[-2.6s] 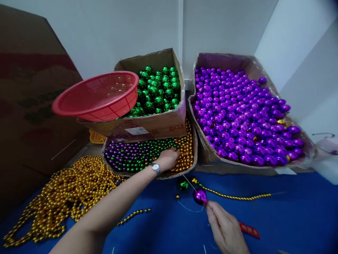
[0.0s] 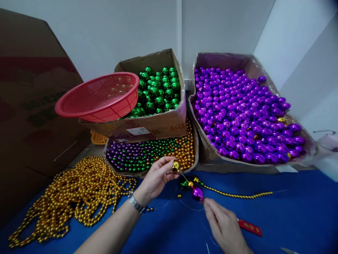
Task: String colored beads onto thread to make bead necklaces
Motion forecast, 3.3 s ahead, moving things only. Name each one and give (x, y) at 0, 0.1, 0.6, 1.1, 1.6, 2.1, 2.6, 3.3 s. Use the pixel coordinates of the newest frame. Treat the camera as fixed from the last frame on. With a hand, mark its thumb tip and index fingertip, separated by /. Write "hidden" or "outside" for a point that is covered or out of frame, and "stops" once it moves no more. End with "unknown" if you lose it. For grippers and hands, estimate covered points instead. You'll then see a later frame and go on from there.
large gold bead: (175, 167) (175, 166) (180, 175) (182, 179) (186, 182) (187, 179) (185, 177) (187, 175)
left hand: (174, 162)/(176, 160) (173, 162)/(175, 159) (182, 176)/(182, 168) (184, 183)/(182, 171) (177, 172)/(182, 167) (167, 155)/(166, 150) (163, 153)/(165, 151) (167, 157)/(169, 156)
right hand: (207, 208)/(201, 206) (207, 208)/(201, 206) (205, 207)/(199, 202) (208, 205)/(200, 200) (202, 204)/(198, 207) (204, 203)/(201, 207) stops

